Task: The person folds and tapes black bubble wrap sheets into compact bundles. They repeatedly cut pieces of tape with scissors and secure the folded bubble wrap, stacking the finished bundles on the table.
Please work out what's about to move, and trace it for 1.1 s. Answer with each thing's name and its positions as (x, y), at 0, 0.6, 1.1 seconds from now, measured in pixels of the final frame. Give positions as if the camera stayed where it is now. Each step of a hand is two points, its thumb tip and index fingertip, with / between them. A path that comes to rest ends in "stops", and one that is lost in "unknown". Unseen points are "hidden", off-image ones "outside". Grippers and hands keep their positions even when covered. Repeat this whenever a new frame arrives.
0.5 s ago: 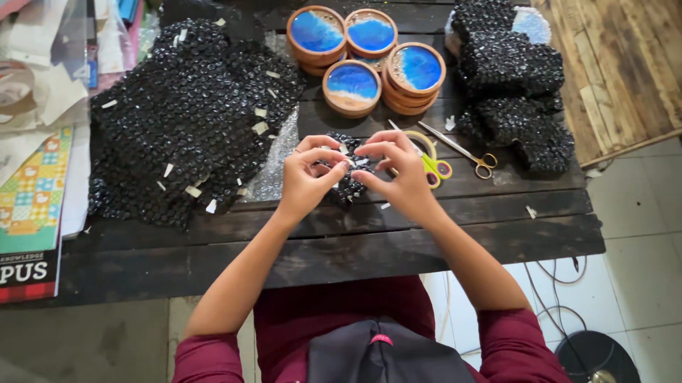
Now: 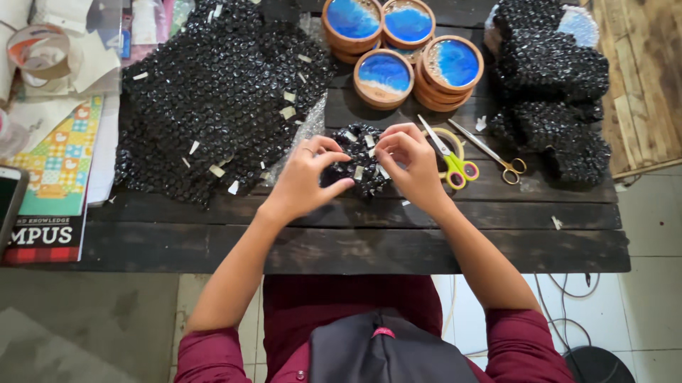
right hand: (379, 149)/(380, 147) (367, 159)/(365, 155) (363, 159)/(365, 157)

